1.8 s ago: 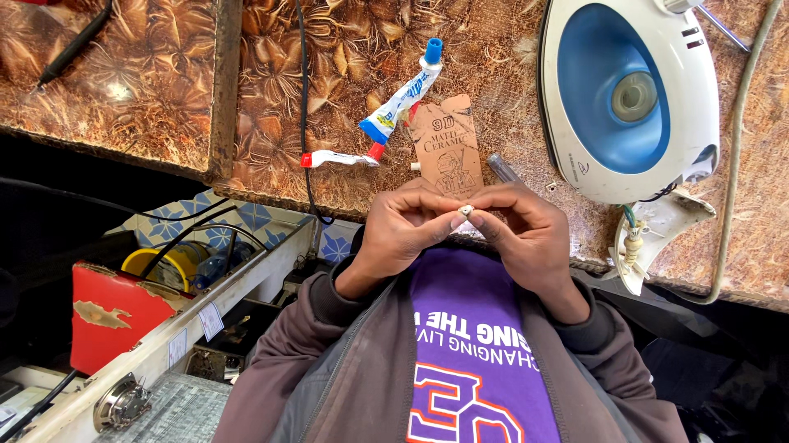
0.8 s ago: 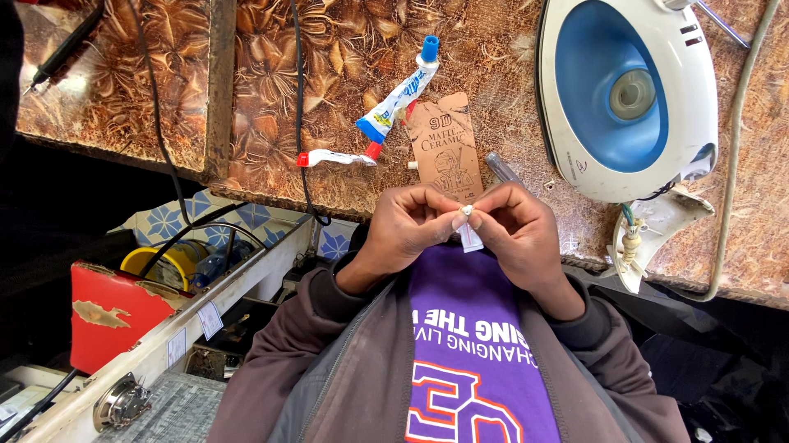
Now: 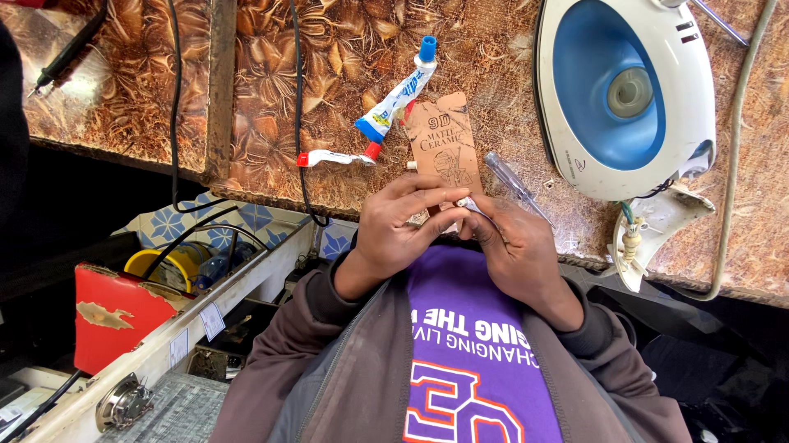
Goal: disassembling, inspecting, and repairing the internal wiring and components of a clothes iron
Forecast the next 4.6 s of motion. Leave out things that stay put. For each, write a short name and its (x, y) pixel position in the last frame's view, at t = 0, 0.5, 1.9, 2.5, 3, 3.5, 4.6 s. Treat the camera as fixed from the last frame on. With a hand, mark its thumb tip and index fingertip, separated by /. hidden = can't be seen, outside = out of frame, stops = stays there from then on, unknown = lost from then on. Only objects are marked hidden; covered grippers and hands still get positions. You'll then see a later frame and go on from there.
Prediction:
small uncapped white glue tube: (470, 207) (468, 210) (486, 200) (487, 216) (473, 224) (475, 225) (483, 226)
left hand: (461, 209)/(459, 190) (458, 205)/(464, 194) (481, 226)/(474, 213) (482, 228)/(467, 250) (468, 230)/(447, 248) (467, 233)/(466, 220) (477, 238)/(478, 224)
right hand: (468, 215)/(460, 201) (465, 215)/(465, 216) (493, 210)/(485, 236) (487, 223)/(483, 249) (475, 234)/(471, 242) (475, 232)/(474, 240) (488, 228)/(487, 230)

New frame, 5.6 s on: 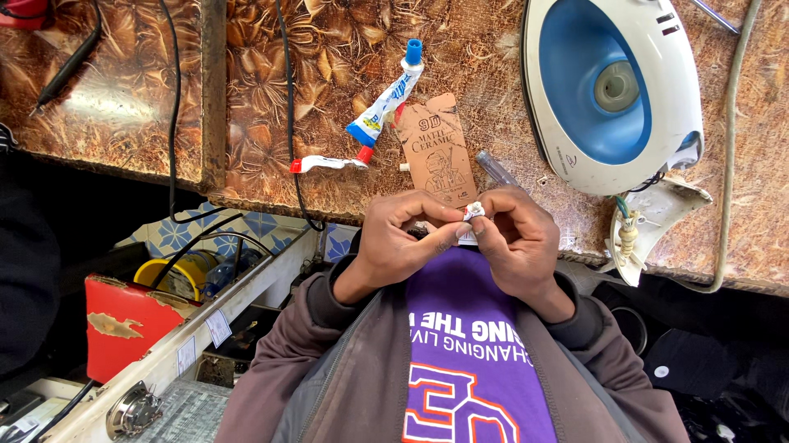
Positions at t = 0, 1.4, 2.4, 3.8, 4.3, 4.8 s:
small uncapped white glue tube: (472, 218) (470, 230) (459, 203) (472, 194) (477, 199) (463, 205)
left hand: (462, 227)/(460, 214) (463, 223)/(458, 223) (442, 199)/(443, 197) (462, 214)/(461, 208) (475, 220)/(476, 211) (457, 223)/(453, 215)
right hand: (472, 217)/(478, 217) (474, 220)/(478, 225) (468, 217)/(461, 192) (477, 210)/(479, 209) (481, 215)/(490, 212) (466, 222)/(472, 215)

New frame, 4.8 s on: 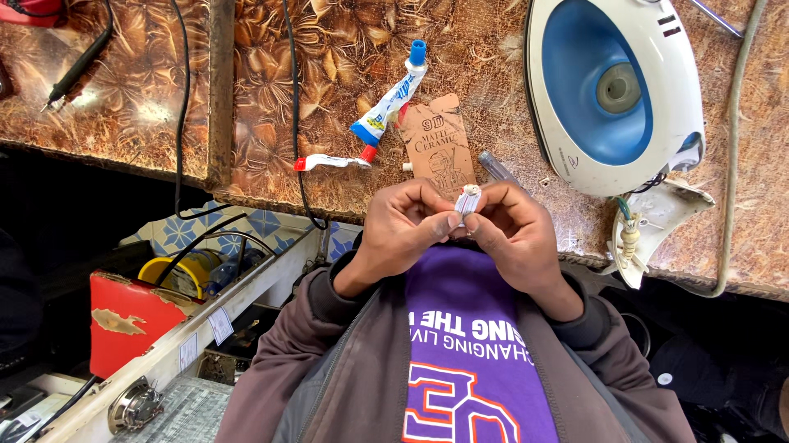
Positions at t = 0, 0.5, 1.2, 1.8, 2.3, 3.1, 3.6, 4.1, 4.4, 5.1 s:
small uncapped white glue tube: (466, 203) (471, 212) (485, 230) (484, 234) (475, 237) (462, 198) (467, 198) (466, 166) (452, 170) (435, 177)
left hand: (459, 221)/(456, 213) (469, 213)/(459, 237) (492, 216)/(466, 233) (490, 218)/(465, 237) (486, 216)/(466, 245) (454, 198)/(455, 208) (467, 206)/(464, 195) (442, 202)/(422, 153) (440, 203)/(414, 146) (437, 205)/(409, 150)
right hand: (469, 220)/(475, 213) (471, 219)/(477, 220) (487, 220)/(492, 227) (491, 222)/(495, 220) (477, 220)/(485, 225) (466, 212)/(468, 202) (474, 198)/(472, 192) (458, 163)/(455, 154) (446, 165)/(439, 154) (423, 162)/(431, 159)

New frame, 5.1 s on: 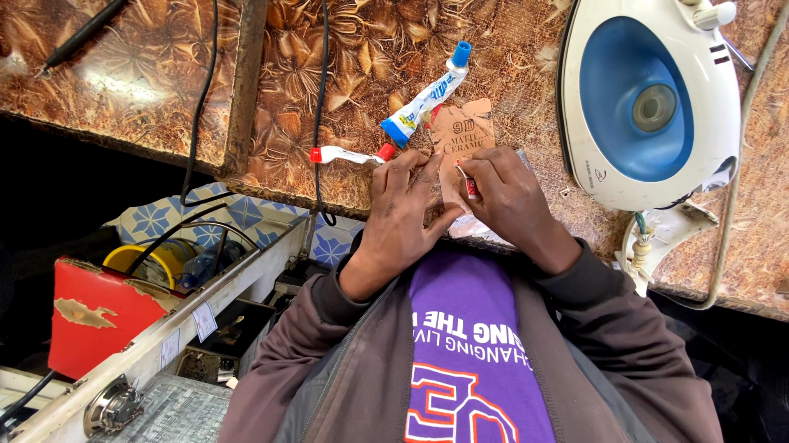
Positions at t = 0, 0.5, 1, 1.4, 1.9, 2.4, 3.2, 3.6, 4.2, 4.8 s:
small uncapped white glue tube: (467, 183) (462, 185) (460, 184) (453, 191) (515, 153) (507, 173) (472, 203) (480, 211) (481, 221) (473, 230)
left hand: (465, 211)/(442, 155) (462, 213)/(441, 153) (463, 211)/(441, 153) (464, 211)/(442, 153) (459, 207)/(441, 152) (441, 180)/(442, 168) (460, 207)/(455, 187) (469, 214)/(467, 201) (468, 218)/(464, 195) (468, 225)/(468, 213)
right hand: (456, 168)/(464, 166) (453, 172)/(456, 169) (460, 179)/(459, 171) (450, 173)/(454, 174) (504, 151)/(496, 142) (504, 177)/(504, 169) (477, 203)/(473, 198) (480, 216)/(477, 204) (478, 221)/(479, 215) (477, 225)/(470, 226)

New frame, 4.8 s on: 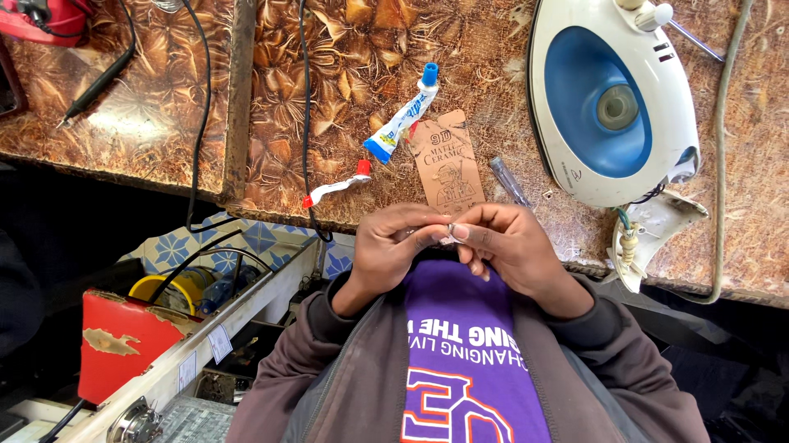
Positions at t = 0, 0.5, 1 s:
small uncapped white glue tube: (452, 234) (485, 121) (487, 128)
left hand: (447, 230)/(447, 219) (373, 192)/(338, 150) (404, 155)/(377, 110)
right hand: (458, 230)/(452, 231) (478, 126)/(492, 95) (435, 176)/(431, 151)

